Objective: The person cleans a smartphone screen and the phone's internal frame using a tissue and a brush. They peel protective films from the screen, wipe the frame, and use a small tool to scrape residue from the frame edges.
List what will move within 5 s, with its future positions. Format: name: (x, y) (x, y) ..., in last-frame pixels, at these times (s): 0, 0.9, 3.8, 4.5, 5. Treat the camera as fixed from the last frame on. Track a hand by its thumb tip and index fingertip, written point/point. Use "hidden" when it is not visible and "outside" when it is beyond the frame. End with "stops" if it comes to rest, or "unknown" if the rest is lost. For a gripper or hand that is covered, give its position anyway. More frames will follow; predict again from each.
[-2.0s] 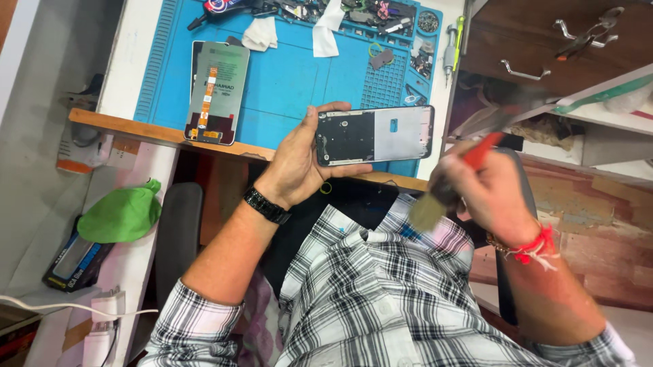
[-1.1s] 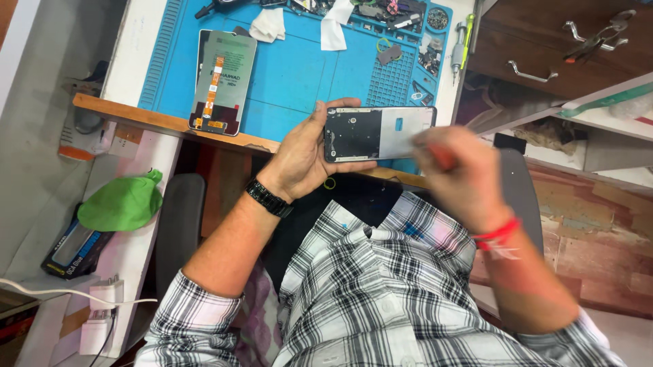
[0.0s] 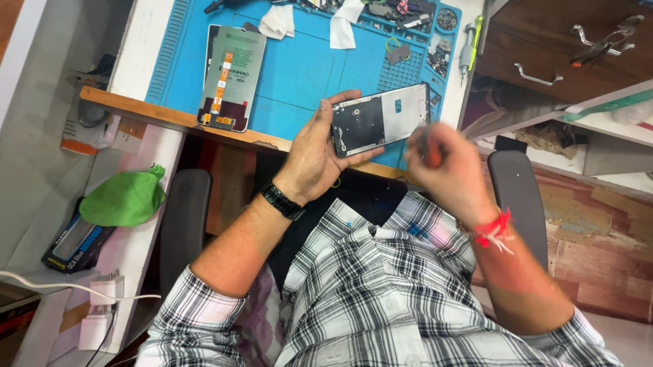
phone frame: (381, 120) (385, 119) (361, 114) (416, 89) (405, 92)
red-handled paintbrush: (432, 150) (412, 140) (424, 29) stops
glue tube: (231, 2) (231, 2) outside (426, 145) (418, 129)
small black tube cap: (211, 8) (211, 8) (389, 1) (428, 206) (417, 182)
left hand: (320, 99)/(359, 95) (323, 97)/(364, 97) (321, 98)/(334, 123) (432, 96)/(419, 93) (423, 95)/(406, 81)
right hand: (409, 156)/(416, 144) (380, 151)/(375, 131) outside (440, 94)/(442, 89) (439, 99)/(435, 81)

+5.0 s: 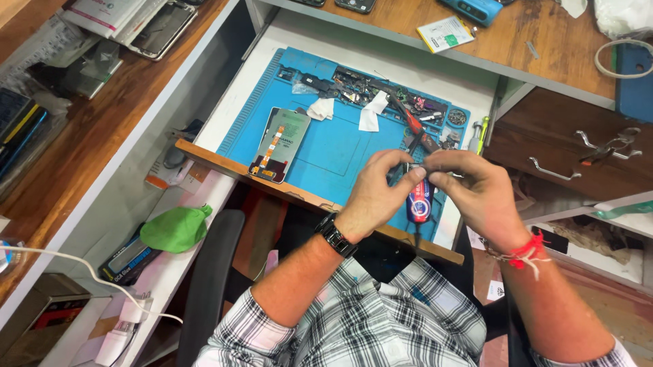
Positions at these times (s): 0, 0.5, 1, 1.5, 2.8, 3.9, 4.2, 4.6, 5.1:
phone frame: (408, 171) (405, 153) (405, 138) (400, 124) (366, 97) (411, 186) (403, 198) stops
glue tube: (419, 200) (418, 193) (428, 174) (445, 162) (442, 163) (417, 207) (396, 224) (392, 223) (390, 225)
small black tube cap: (417, 242) (412, 226) hidden hidden hidden (347, 130) stops
left hand: (421, 174)/(410, 164) (421, 165)/(406, 160) (438, 183)/(419, 167) (420, 164)/(405, 153) (385, 130)/(371, 123) (359, 160)/(387, 170) (361, 167)/(392, 174) stops
right hand: (434, 178)/(430, 165) (434, 174)/(434, 162) (424, 187)/(433, 164) (448, 168)/(451, 151) (448, 159)/(432, 156) (410, 216)/(404, 192) (393, 231)/(386, 206) (388, 230)/(383, 207) (386, 233)/(380, 210)

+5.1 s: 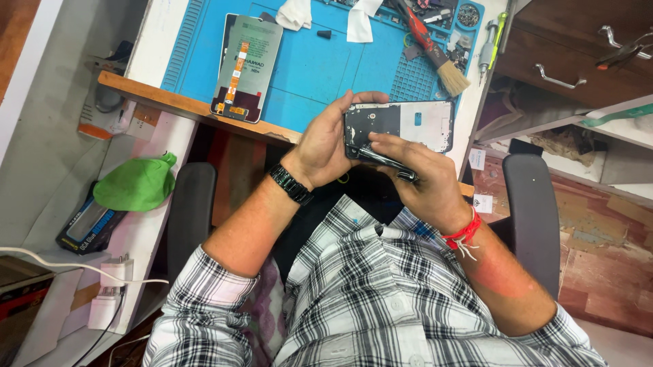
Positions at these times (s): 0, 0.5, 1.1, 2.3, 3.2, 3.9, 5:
phone frame: (398, 128) (397, 130) (397, 131) (360, 97) (355, 133) stops
glue tube: (386, 162) (383, 161) (385, 168) (422, 135) (371, 111) (362, 111) (367, 115)
left hand: (345, 87)/(384, 99) (345, 91)/(383, 102) (346, 91)/(383, 103) (296, 82)/(361, 67) (314, 80)/(364, 64) stops
right hand: (380, 171)/(374, 144) (379, 170)/(375, 143) (378, 175)/(371, 153) (428, 138)/(421, 118) (360, 117)/(367, 87) (351, 117)/(357, 89) (357, 121)/(360, 95)

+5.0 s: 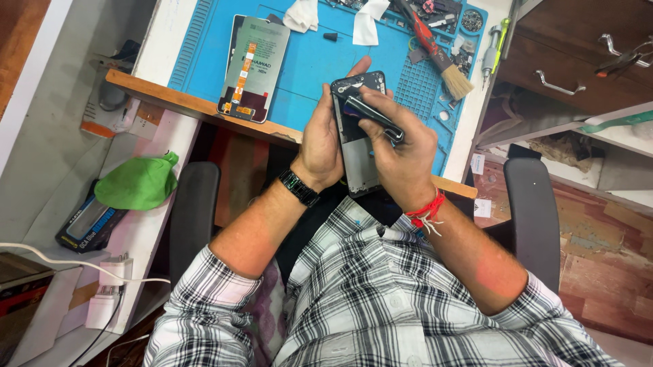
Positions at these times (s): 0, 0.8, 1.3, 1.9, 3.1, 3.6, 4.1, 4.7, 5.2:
glue tube: (372, 115) (374, 122) (375, 133) (377, 138) (378, 144) (380, 149) (381, 156) (381, 170) (382, 183)
right hand: (362, 121)/(367, 95) (364, 126)/(367, 101) (364, 134)/(367, 112) (367, 140)/(371, 117) (366, 147)/(369, 123) (369, 152)/(372, 129) (370, 158)/(371, 138) (374, 172)/(371, 152) (374, 189)/(372, 169)

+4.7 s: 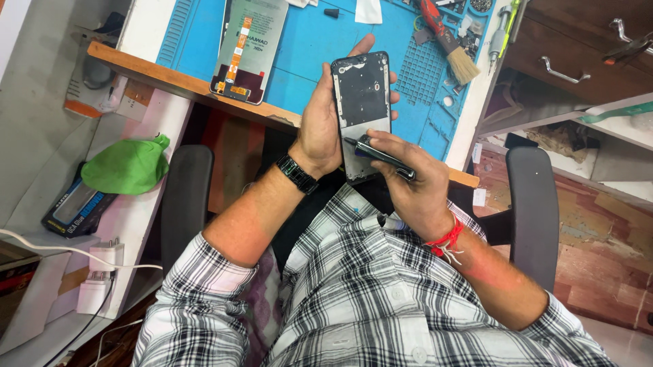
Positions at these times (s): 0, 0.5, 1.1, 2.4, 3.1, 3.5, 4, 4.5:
glue tube: (384, 159) (385, 173) (390, 185) (387, 162) (382, 175) stops
right hand: (376, 161)/(374, 140) (376, 179)/(375, 158) (382, 189)/(380, 167) (381, 172)/(377, 142) (369, 182)/(367, 157) stops

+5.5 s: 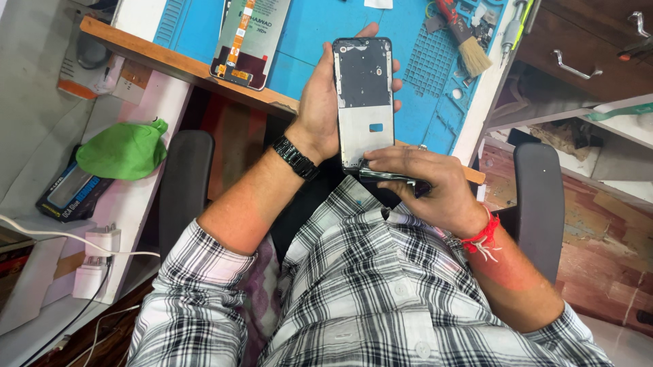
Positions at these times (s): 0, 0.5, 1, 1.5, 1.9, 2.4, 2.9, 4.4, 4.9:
phone frame: (364, 105) (364, 104) (365, 108) (368, 119) stops
glue tube: (392, 178) (392, 178) (397, 179) (364, 166) (361, 167) (362, 170) (364, 169) (371, 175) (376, 180)
left hand: (324, 41)/(376, 26) (324, 42)/(376, 26) (332, 44)/(384, 38) (378, 50)/(422, 72) stops
right hand: (381, 187)/(372, 164) (381, 187)/(371, 164) (387, 186)/(378, 163) (356, 175)/(345, 151) (352, 175)/(340, 150) (354, 178)/(342, 159) (355, 176)/(344, 156) (363, 183)/(352, 164) (367, 187)/(357, 168)

